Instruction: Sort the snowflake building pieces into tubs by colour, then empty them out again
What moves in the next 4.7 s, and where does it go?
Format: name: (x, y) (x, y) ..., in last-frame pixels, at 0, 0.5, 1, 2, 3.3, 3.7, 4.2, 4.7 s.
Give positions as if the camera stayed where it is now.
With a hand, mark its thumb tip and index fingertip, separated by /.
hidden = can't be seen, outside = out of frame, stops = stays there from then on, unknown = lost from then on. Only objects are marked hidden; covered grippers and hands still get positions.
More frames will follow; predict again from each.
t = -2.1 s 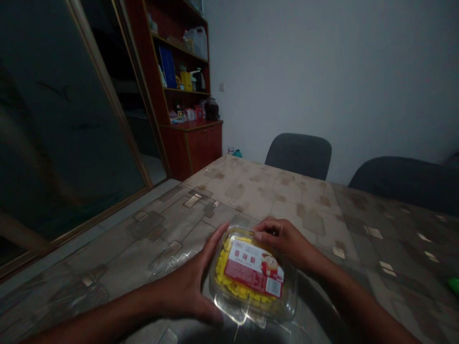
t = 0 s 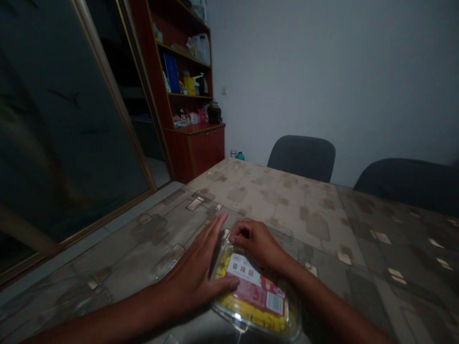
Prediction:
clear plastic tub: (255, 297) (260, 307) (261, 301) (262, 305) (255, 302) (254, 303) (257, 305) (254, 310)
clear lid with red and white label: (255, 287) (257, 294) (257, 286) (258, 290) (254, 292) (254, 294) (257, 295) (255, 300)
yellow snowflake pieces: (255, 300) (258, 309) (261, 305) (262, 310) (253, 306) (252, 308) (255, 309) (252, 313)
left hand: (234, 282)/(225, 218) (248, 343)/(240, 300) (255, 333)/(251, 309) (260, 329)/(253, 312) (255, 263)/(251, 256) (254, 264)/(252, 253) (250, 257)/(239, 252) (243, 258)/(246, 254)
right hand: (232, 240)/(231, 244) (233, 239)/(234, 244) (233, 237)/(229, 242) (226, 243)/(228, 251) (288, 265)/(289, 271) (285, 269)/(288, 270) (279, 265)/(282, 268) (264, 262)/(265, 266)

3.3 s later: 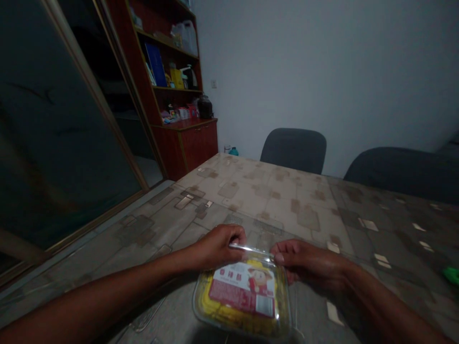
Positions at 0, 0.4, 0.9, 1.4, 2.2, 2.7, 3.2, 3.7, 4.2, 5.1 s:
clear plastic tub: (243, 299) (242, 301) (244, 302) (243, 307) (245, 307) (247, 313) (245, 316) (245, 318) (248, 318) (251, 320)
clear lid with red and white label: (242, 289) (242, 291) (244, 292) (243, 297) (246, 296) (248, 304) (247, 310) stops
yellow snowflake pieces: (241, 303) (239, 305) (242, 306) (240, 311) (243, 311) (244, 318) (243, 322) (243, 323) (246, 324) (247, 328)
left hand: (244, 259)/(240, 253) (243, 261)/(241, 250) (238, 254)/(228, 249) (231, 255)/(234, 251) (231, 254)/(226, 247) (236, 256)/(230, 251) (229, 263)/(226, 255) (233, 273)/(226, 255) (224, 280)/(224, 260) outside/(229, 322)
right hand: (275, 260)/(278, 265) (273, 264)/(276, 264) (266, 261)/(271, 263) (254, 258)/(254, 261) (254, 258)/(256, 261) (234, 260)/(241, 256) (234, 267)/(240, 257) (250, 271)/(253, 268) (249, 272)/(253, 267) (222, 263)/(219, 263)

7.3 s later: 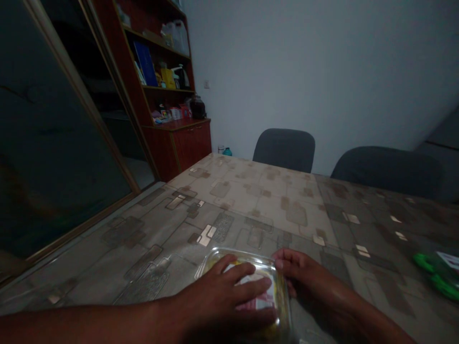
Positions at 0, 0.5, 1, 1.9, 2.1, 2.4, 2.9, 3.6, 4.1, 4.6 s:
clear plastic tub: (245, 301) (243, 300) (246, 302) (269, 312) (261, 310) (231, 295) (222, 286) (214, 289) stops
clear lid with red and white label: (244, 291) (243, 294) (246, 296) (267, 307) (259, 304) (229, 286) (219, 277) (217, 282) stops
yellow snowflake pieces: (246, 301) (245, 300) (246, 302) (267, 312) (259, 311) (230, 300) (219, 291) (209, 293) stops
left hand: (253, 339)/(274, 314) (255, 332)/(273, 321) (254, 330)/(268, 321) (253, 342)/(263, 332) (242, 336)/(250, 311) (203, 319)/(218, 302) (200, 316)/(210, 292) (196, 256)/(189, 251) (195, 259)/(195, 245) (199, 255)/(193, 248)
right hand: (274, 260)/(275, 271) (274, 262)/(281, 274) (256, 263)/(264, 268) (235, 265)/(246, 262) (225, 260)/(237, 261) (193, 248)/(204, 248) (185, 240)/(196, 239) (193, 242)/(194, 243) (193, 238)/(196, 243) (197, 239)/(196, 242)

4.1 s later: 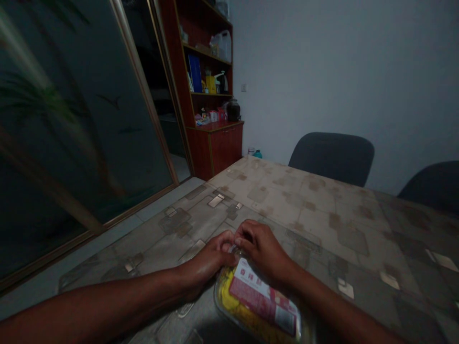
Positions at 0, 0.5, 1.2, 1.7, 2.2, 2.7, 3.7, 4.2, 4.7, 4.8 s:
clear plastic tub: (262, 305) (261, 302) (261, 305) (262, 306) (265, 305) (264, 301) (275, 311) (280, 316) (270, 308) (268, 305)
clear lid with red and white label: (263, 296) (264, 294) (263, 299) (264, 299) (268, 300) (268, 296) (274, 304) (281, 310) (272, 304) (270, 302)
yellow snowflake pieces: (257, 308) (257, 305) (256, 309) (257, 308) (260, 309) (261, 305) (273, 316) (277, 322) (269, 311) (268, 308)
left hand: (241, 264)/(239, 249) (245, 261)/(237, 251) (245, 265)/(237, 249) (248, 261)/(244, 248) (251, 268)/(242, 251) (243, 260)/(250, 246) outside/(269, 293) (280, 337)/(273, 298) (254, 339)/(259, 315) (250, 339)/(261, 314)
right hand: (236, 241)/(240, 246) (240, 242)/(240, 245) (234, 240)/(240, 249) (237, 239)/(242, 247) (238, 240)/(244, 248) (247, 244)/(248, 246) (240, 247)/(245, 248) (247, 257)/(243, 252) (254, 250)/(253, 247) (251, 251)/(248, 247)

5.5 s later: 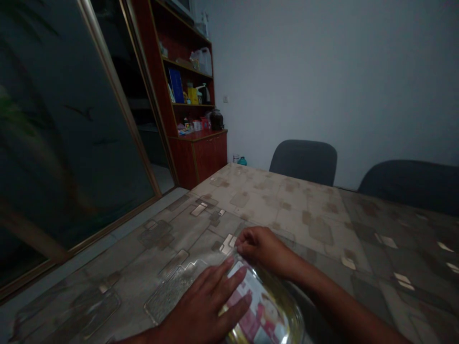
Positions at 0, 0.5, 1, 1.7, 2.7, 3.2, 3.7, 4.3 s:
clear plastic tub: (258, 310) (250, 303) (250, 304) (260, 307) (261, 298) (262, 300) (256, 264) (223, 199)
clear lid with red and white label: (256, 305) (255, 301) (259, 299) (276, 292) (225, 213) (163, 230) (157, 251) (168, 246)
yellow snowflake pieces: (256, 312) (247, 306) (248, 305) (259, 312) (260, 301) (260, 301) (255, 266) (224, 199)
left hand: (232, 329)/(245, 303) (235, 259)/(235, 250) (239, 257)/(229, 254) (239, 245)/(247, 252) (193, 194)/(198, 195) (139, 247)/(154, 235) (167, 245)/(174, 235) (217, 193)/(217, 189)
right hand: (241, 252)/(239, 253) (257, 244)/(254, 242) (286, 280)/(287, 292) (298, 263)/(289, 267) (308, 250)/(298, 249) (284, 268)/(286, 286) (279, 243)/(279, 254) (300, 245)/(293, 243)

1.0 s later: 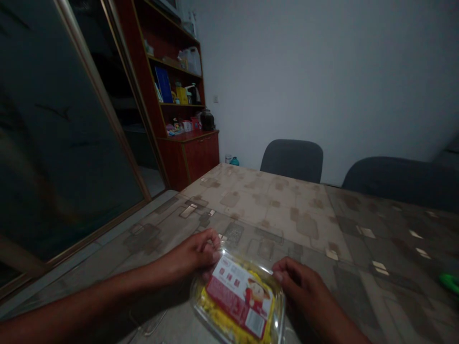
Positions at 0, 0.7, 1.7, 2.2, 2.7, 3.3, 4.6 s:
clear plastic tub: (239, 300) (247, 302) (249, 293) (250, 295) (244, 261) (212, 199) (240, 204)
clear lid with red and white label: (239, 292) (251, 283) (203, 210) (146, 232) (135, 252) (146, 250) (146, 250)
yellow snowflake pieces: (237, 302) (246, 307) (247, 296) (247, 297) (243, 263) (213, 199) (244, 231)
left hand: (226, 255)/(216, 253) (225, 242)/(233, 250) (178, 194)/(185, 196) (123, 252)/(139, 239) (152, 248)/(161, 237) (206, 193)/(206, 189) (216, 217)/(226, 198)
right hand: (273, 274)/(274, 285) (283, 257)/(275, 261) (292, 244)/(284, 243) (271, 263)/(273, 280) (266, 239)/(267, 250) (286, 240)/(280, 238) (253, 208)/(254, 203)

